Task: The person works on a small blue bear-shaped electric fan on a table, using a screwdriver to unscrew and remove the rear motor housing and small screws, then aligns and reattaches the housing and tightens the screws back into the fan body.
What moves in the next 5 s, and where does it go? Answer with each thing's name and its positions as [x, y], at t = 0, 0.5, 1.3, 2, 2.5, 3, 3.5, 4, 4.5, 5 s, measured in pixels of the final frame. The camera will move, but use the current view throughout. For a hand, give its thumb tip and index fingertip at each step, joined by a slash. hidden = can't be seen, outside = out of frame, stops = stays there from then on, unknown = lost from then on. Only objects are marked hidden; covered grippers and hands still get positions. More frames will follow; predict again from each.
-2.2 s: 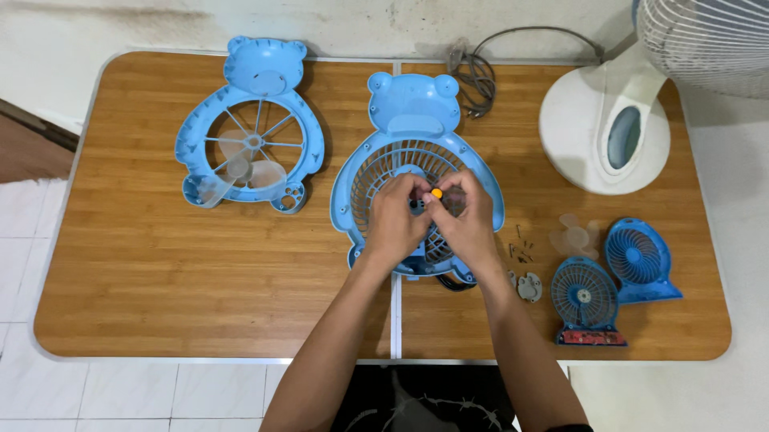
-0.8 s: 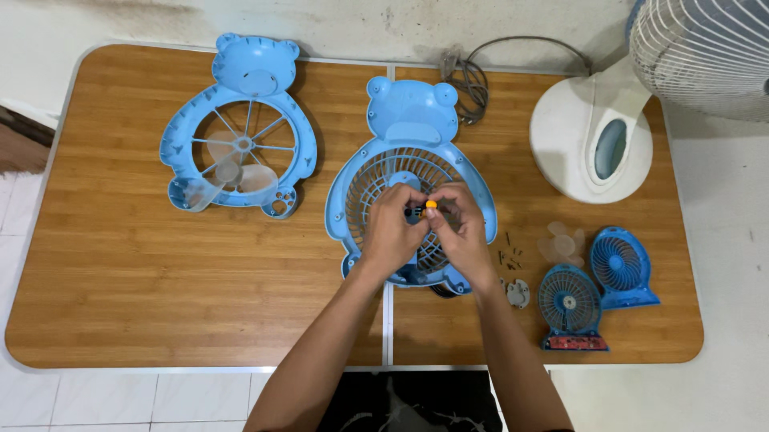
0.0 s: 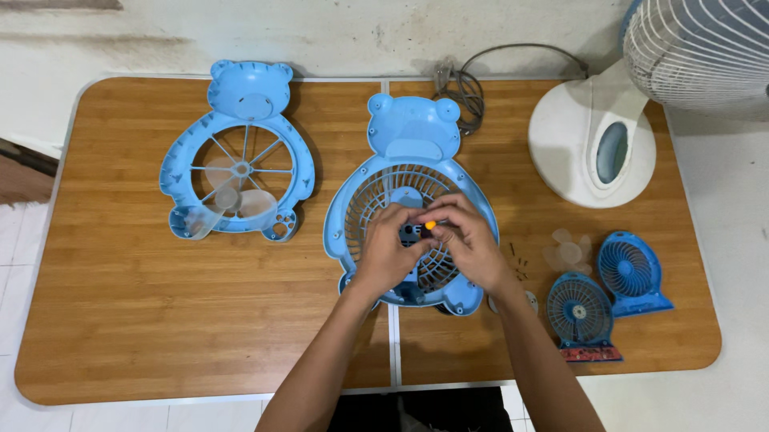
orange and black screwdriver: [429, 227] [426, 224] [424, 224] [426, 231] [419, 229] [423, 228] [420, 232] [425, 230] [427, 225] [418, 177]
left hand: [433, 243]/[425, 215] [424, 233]/[420, 218] [421, 236]/[420, 218] [426, 243]/[420, 225] [422, 237]/[415, 224] [417, 241]/[419, 223] [424, 243]/[421, 229] [422, 243]/[419, 232] [419, 241]/[421, 227] [416, 198]/[406, 193]
right hand: [433, 228]/[421, 220] [423, 228]/[430, 216] [426, 231]/[418, 215] [420, 235]/[430, 226] [418, 236]/[411, 215] [410, 231]/[423, 218] [432, 239]/[407, 219] [432, 233]/[417, 220] [426, 230]/[423, 213] [423, 181]/[415, 155]

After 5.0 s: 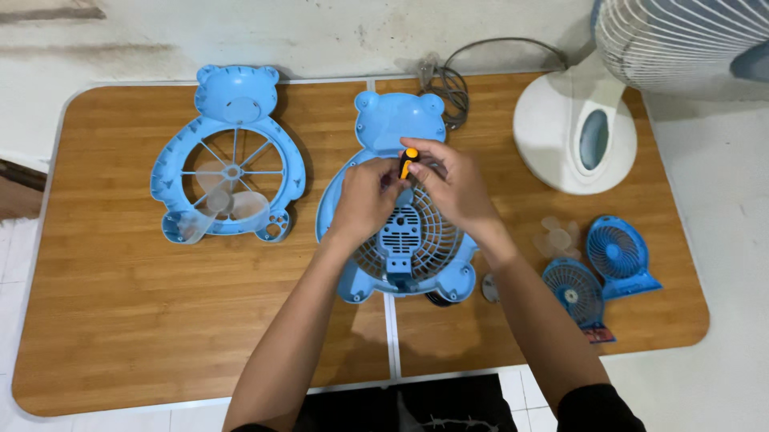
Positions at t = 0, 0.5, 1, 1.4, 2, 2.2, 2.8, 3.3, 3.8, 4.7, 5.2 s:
left hand: [407, 185]/[397, 180] [397, 177]/[388, 169] [396, 176]/[388, 168] [396, 175]/[389, 167] [397, 177]/[387, 170] [398, 176]/[386, 173] [396, 178]/[399, 155] [398, 176]/[387, 162] [400, 178]/[398, 153] [408, 174]/[400, 144] [402, 168]/[395, 152]
right hand: [412, 167]/[403, 142] [399, 162]/[393, 146] [397, 166]/[390, 150] [397, 167]/[390, 152] [398, 169]/[390, 152] [398, 170]/[390, 155] [387, 172]/[402, 152] [392, 163]/[387, 150] [384, 165]/[411, 153] [396, 164]/[403, 154] [396, 166]/[402, 150]

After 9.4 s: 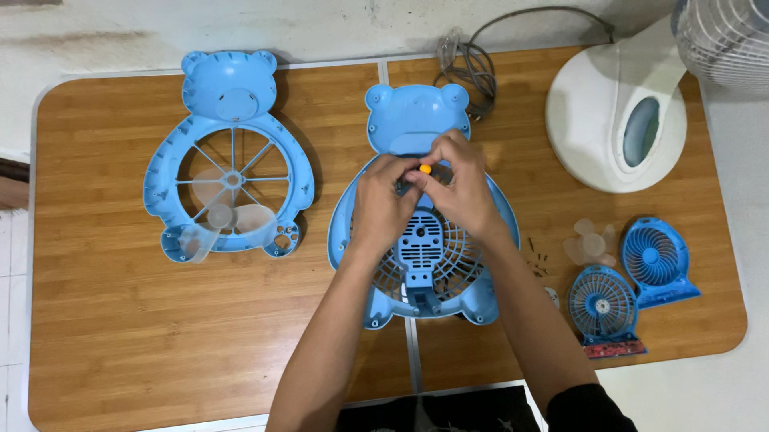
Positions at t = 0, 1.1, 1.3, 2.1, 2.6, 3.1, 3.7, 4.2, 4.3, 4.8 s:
orange and black screwdriver: [424, 172] [424, 171] [422, 172] [424, 176] [422, 174] [427, 169] [471, 191] [566, 247] [560, 244] [550, 243]
left hand: [419, 183]/[420, 159] [425, 185]/[419, 165] [426, 185]/[419, 170] [422, 187]/[423, 165] [424, 185]/[415, 173] [419, 186]/[417, 168] [478, 201]/[469, 180] [541, 252]/[569, 233] [530, 255]/[559, 232] [525, 250]/[549, 231]
right hand: [407, 177]/[433, 164] [410, 177]/[421, 163] [421, 175]/[416, 160] [408, 179]/[434, 174] [416, 180]/[421, 164] [415, 173]/[438, 168] [525, 202]/[532, 192] [552, 243]/[555, 232] [548, 243]/[552, 232] [541, 248]/[552, 243]

